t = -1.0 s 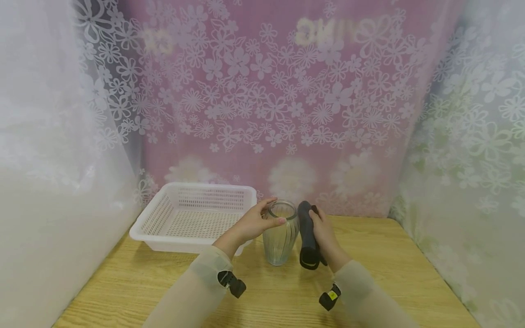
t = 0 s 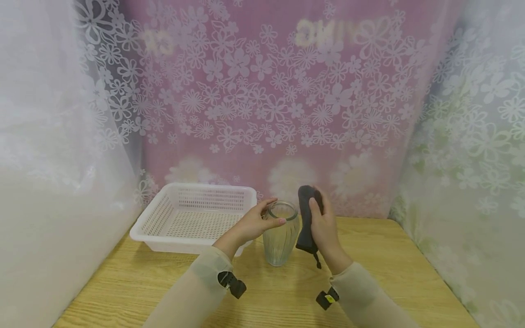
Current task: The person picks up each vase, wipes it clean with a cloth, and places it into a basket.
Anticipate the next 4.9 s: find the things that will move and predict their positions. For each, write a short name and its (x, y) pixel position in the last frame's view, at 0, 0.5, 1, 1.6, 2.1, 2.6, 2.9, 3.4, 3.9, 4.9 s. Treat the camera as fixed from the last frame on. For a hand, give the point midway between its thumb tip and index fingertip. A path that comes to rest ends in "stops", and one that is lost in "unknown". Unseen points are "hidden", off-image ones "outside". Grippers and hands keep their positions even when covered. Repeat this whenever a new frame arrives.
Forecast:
black folded cloth with yellow stripe: (308, 220) (298, 219) (293, 220) (296, 221) (298, 225) (299, 232) (298, 236) (297, 246) (296, 253) (296, 257)
right hand: (317, 190) (307, 193) (300, 195) (303, 195) (307, 197) (308, 203) (308, 207) (304, 215) (299, 220) (300, 226)

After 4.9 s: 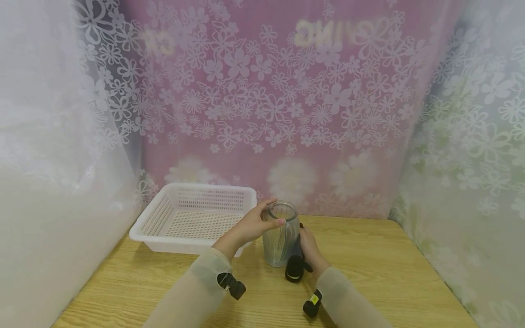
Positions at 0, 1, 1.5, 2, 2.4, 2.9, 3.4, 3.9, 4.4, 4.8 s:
black folded cloth with yellow stripe: (297, 255) (313, 246) (332, 243) (344, 245) (346, 246) (347, 250) (349, 252) (348, 254) stops
right hand: (300, 225) (314, 217) (331, 216) (342, 218) (343, 222) (344, 228) (345, 231) (342, 232) (341, 235) (341, 236)

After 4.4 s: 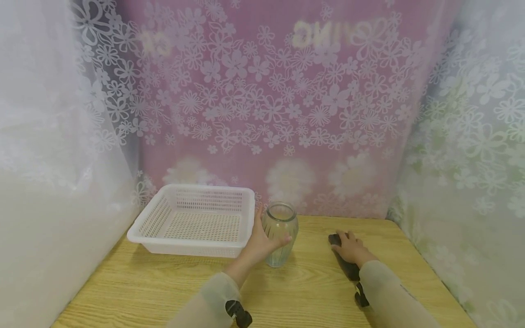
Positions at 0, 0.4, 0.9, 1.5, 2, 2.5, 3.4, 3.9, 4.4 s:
clear ribbed glass vase: (279, 235) (279, 235) (279, 234) (280, 235) (281, 238) (279, 239) (275, 229) (256, 213) (232, 203)
left hand: (280, 219) (279, 226) (282, 231) (282, 231) (283, 233) (282, 234) (276, 224) (261, 211) (238, 204)

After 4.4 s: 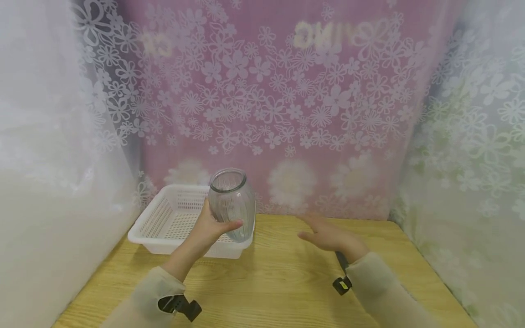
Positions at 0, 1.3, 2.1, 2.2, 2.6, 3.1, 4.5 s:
clear ribbed glass vase: (233, 204) (191, 199) (185, 197) (185, 197) (187, 198) (189, 201) (192, 216)
left hand: (238, 205) (194, 197) (189, 198) (190, 198) (190, 200) (191, 202) (200, 215)
right hand: (301, 222) (257, 224) (239, 227) (238, 227) (236, 229) stops

